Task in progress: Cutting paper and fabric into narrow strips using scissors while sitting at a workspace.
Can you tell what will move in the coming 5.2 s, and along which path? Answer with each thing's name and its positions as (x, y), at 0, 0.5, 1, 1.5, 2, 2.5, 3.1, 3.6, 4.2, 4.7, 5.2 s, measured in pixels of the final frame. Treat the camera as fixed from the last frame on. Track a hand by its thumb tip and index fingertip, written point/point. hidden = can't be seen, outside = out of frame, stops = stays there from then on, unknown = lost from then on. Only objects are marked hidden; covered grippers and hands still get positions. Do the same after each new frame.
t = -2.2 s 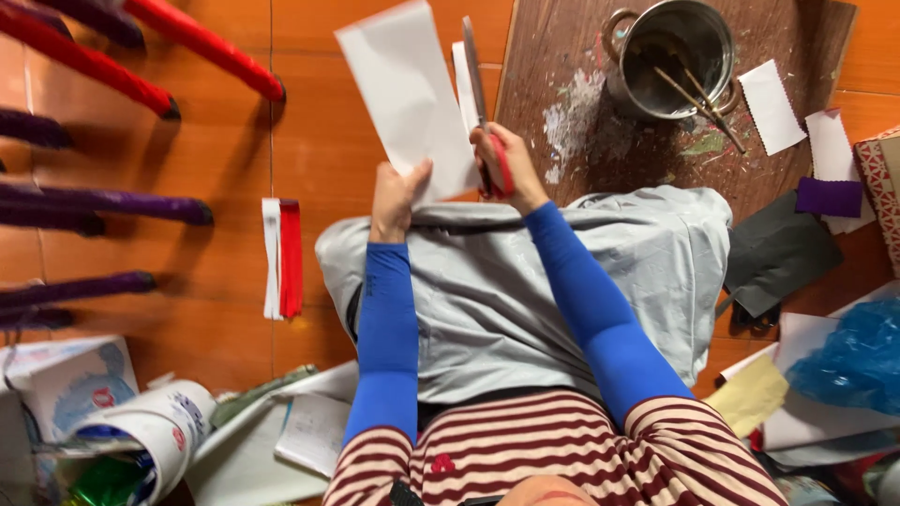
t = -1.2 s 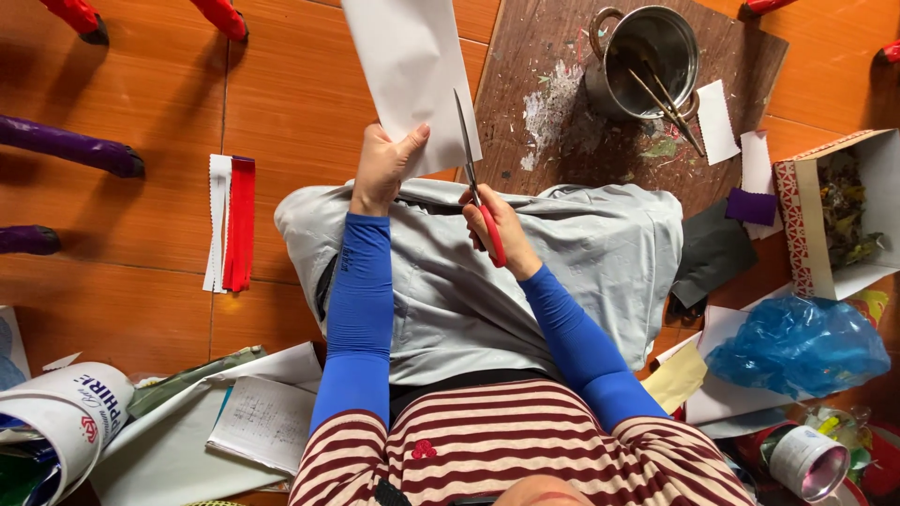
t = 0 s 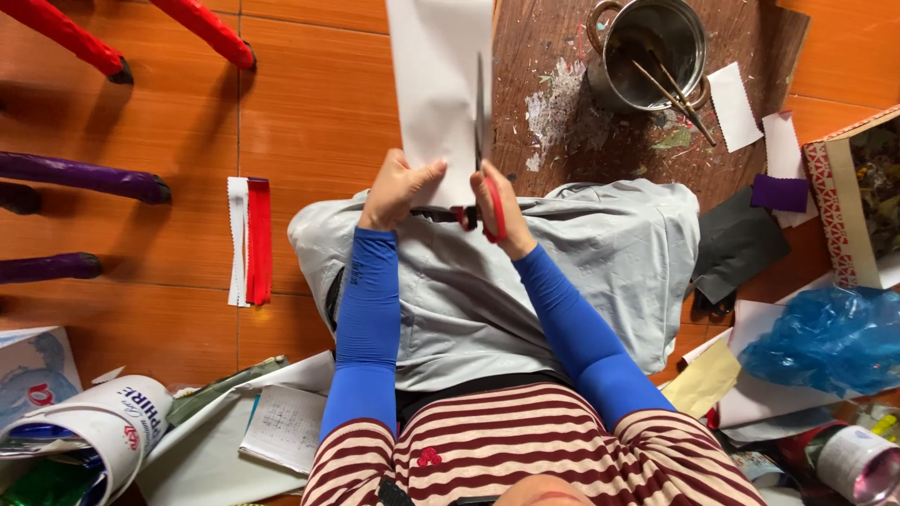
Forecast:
red-handled scissors: (481, 166) (478, 169) (478, 132) (451, 112) (554, 143) (586, 152) (592, 157) (592, 112) (584, 119) (589, 106) (588, 111)
folded white paper sheet: (440, 91) (442, 110) (440, 125) (409, 107) (365, 108) (272, 204) (227, 315) (244, 330) stops
narrow white paper strip: hidden hidden hidden (448, 69) (449, 81) (449, 81) (449, 81) (449, 81) (449, 81) (449, 81) (485, 16)
left hand: (444, 161)/(446, 161) (440, 156)/(438, 148) (443, 168)/(443, 156) (415, 136)/(419, 135) (385, 136)/(386, 129) (271, 229)/(258, 211) (216, 318)/(191, 325) outside (512, 382)/(511, 403) outside outside
right hand: (476, 174)/(470, 181) (465, 176)/(459, 181) (462, 137)/(470, 159) (433, 110)/(442, 134) (538, 146)/(556, 133) (568, 167)/(574, 158) (577, 175)/(591, 163) (579, 136)/(600, 110) (568, 159)/(599, 116) (573, 146)/(604, 101) (572, 145)/(604, 105)

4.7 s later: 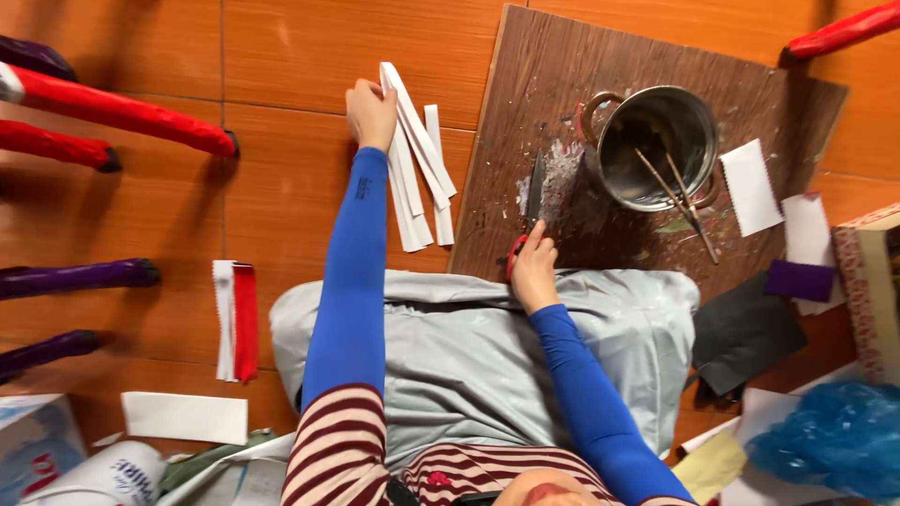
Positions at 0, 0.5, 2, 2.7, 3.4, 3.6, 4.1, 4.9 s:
red-handled scissors: (530, 222) (531, 223) (471, 376) (481, 367) (583, 289) (544, 309) (453, 339) (432, 326)
narrow white paper strip: (420, 132) (425, 150) (395, 355) (426, 365) (483, 343) (411, 269) (354, 257) (348, 254)
left hand: (396, 90)/(382, 90) (415, 89)/(402, 95) (431, 291)/(431, 243) (455, 315)/(449, 329) (465, 331)/(471, 332) (435, 260)/(449, 266) (360, 217)/(384, 211) (355, 212)/(379, 207)
right hand: (515, 255)/(544, 221) (515, 252)/(545, 220) (480, 415)/(462, 378) (516, 391)/(457, 365) (535, 304)/(553, 282) (525, 313)/(524, 300) (441, 368)/(449, 337) (416, 349)/(424, 320)

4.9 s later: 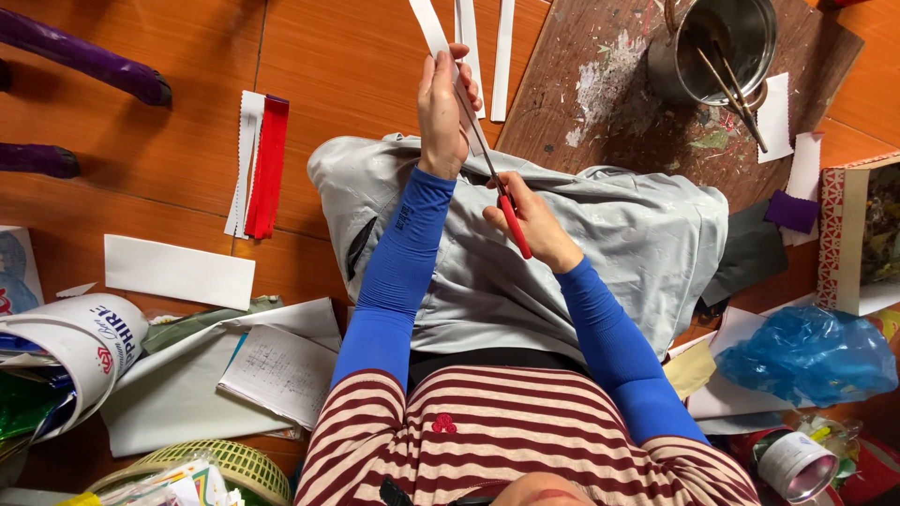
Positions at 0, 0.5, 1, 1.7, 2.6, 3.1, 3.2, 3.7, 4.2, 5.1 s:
red-handled scissors: (501, 191) (502, 199) (506, 203) (512, 196) (516, 184) (532, 167) (544, 161) (532, 189) (511, 196) (515, 198)
narrow white paper strip: (449, 70) (451, 84) (467, 108) (491, 134) (510, 165) (519, 150) (522, 121) (486, 69) (462, 79) (467, 84)
left hand: (439, 54)/(463, 54) (425, 45)/(450, 54) (442, 53)/(463, 63) (461, 58)/(484, 72) (498, 98)/(500, 101) (527, 127)/(525, 129) (526, 120)/(526, 126) (481, 55)/(499, 68) (444, 49)/(466, 59) (447, 48)/(467, 65)
right hand: (483, 212)/(491, 186) (486, 220)/(499, 207) (493, 223)/(504, 202) (491, 207)/(500, 200) (497, 194)/(505, 187) (515, 178)/(515, 173) (526, 168)/(525, 170) (523, 206)/(520, 196) (494, 222)/(508, 194) (496, 215)/(514, 203)

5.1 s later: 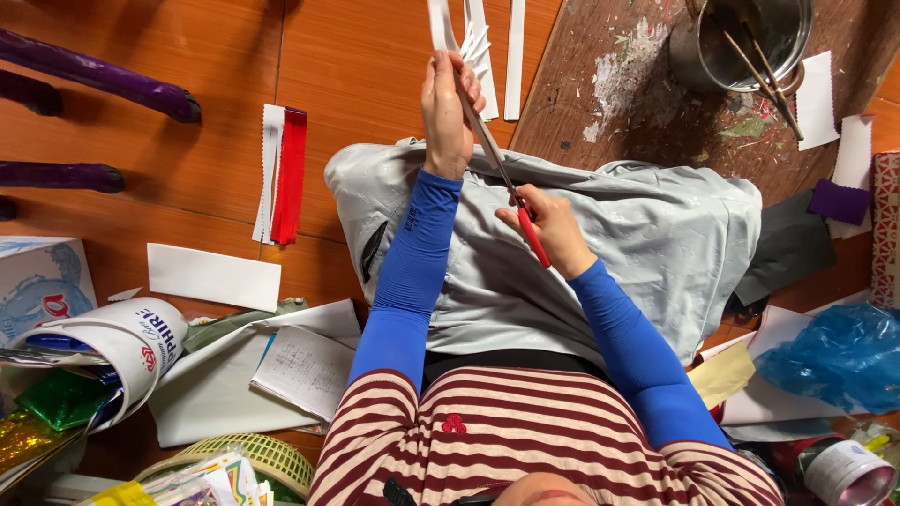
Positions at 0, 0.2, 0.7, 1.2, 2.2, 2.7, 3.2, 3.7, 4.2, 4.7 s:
red-handled scissors: (516, 198) (514, 190) (517, 196) (514, 191) (523, 180) (541, 171) (639, 145) (661, 123) (603, 161) (564, 179)
narrow white paper strip: (461, 87) (477, 86) (492, 105) (506, 132) (529, 154) (533, 160) (430, 193) (380, 118) (273, 82) (321, 77)
narrow white paper strip: (480, 49) (480, 49) (480, 49) (480, 49) (480, 49) (480, 49) (480, 49) (480, 49) (480, 49) (418, 75)
left hand: (438, 53)/(460, 68) (436, 58)/(475, 78) (454, 61)/(475, 78) (448, 63)/(486, 81) (500, 94)/(499, 94) (515, 88)/(519, 89) (552, 109)/(551, 110) (474, 74)/(485, 67) (408, 54)/(390, 41) (428, 18)/(401, 15)
right hand: (497, 216)/(515, 203) (496, 212)/(514, 195) (498, 215)/(516, 195) (494, 208)/(510, 194) (503, 196)/(519, 181) (517, 181)/(533, 167) (598, 161)/(609, 148) (626, 125)/(645, 108) (590, 165)/(591, 159) (547, 190)/(549, 184)

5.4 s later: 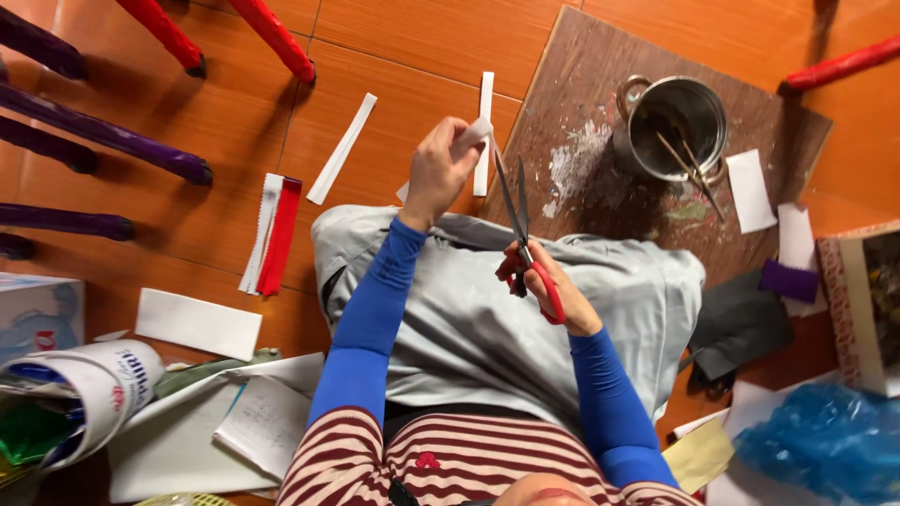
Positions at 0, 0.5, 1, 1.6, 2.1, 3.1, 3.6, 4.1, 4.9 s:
red-handled scissors: (523, 242) (536, 240) (552, 252) (586, 189) (536, 247) (479, 254) (481, 253) (480, 249) (494, 228)
narrow white paper strip: (450, 152) (492, 187) (509, 231) (540, 228) (447, 127) (431, 147) (443, 177) (448, 200) (474, 213)
left hand: (477, 146)/(468, 133) (505, 194)/(488, 137) (522, 211)/(515, 232) (527, 237)/(534, 233) (448, 135)/(466, 143) (422, 134)/(453, 139) (431, 132)/(455, 142) (429, 135)/(454, 148) (474, 172)/(476, 172)
right hand: (530, 274)/(509, 251) (534, 263)/(519, 246) (597, 278)/(522, 265) (549, 225)/(567, 195) (533, 245)/(520, 238) (462, 267)/(471, 253) (462, 269)/(473, 257) (461, 263)/(473, 255) (475, 246)/(484, 242)

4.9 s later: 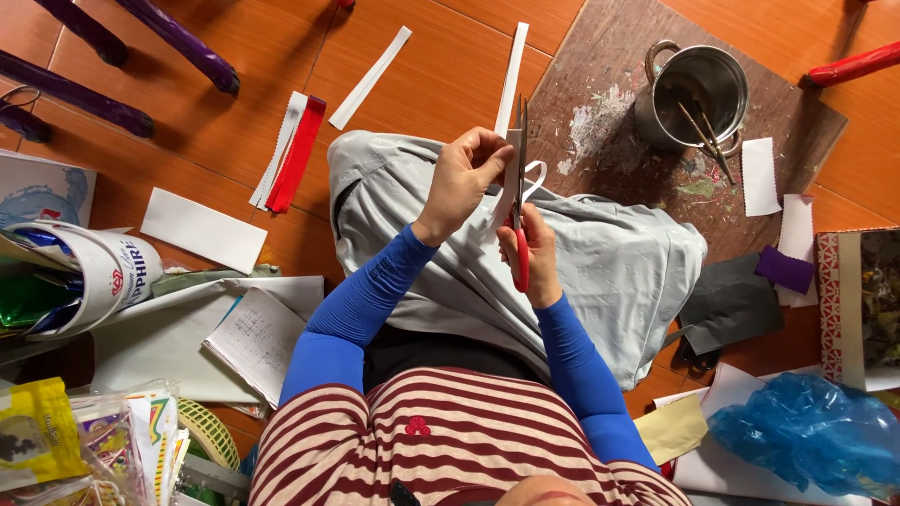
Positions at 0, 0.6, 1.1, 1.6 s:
red-handled scissors: (517, 211) (554, 184) (517, 244) (501, 216)
narrow white paper strip: (508, 187) (535, 153) (490, 85) (488, 83)
left hand: (508, 149)/(510, 150) (507, 192)/(510, 197) (492, 57)/(510, 74) (470, 63)/(505, 83)
right hand: (497, 227)/(505, 224) (538, 201)/(531, 193) (508, 270)/(515, 221) (483, 237)/(487, 212)

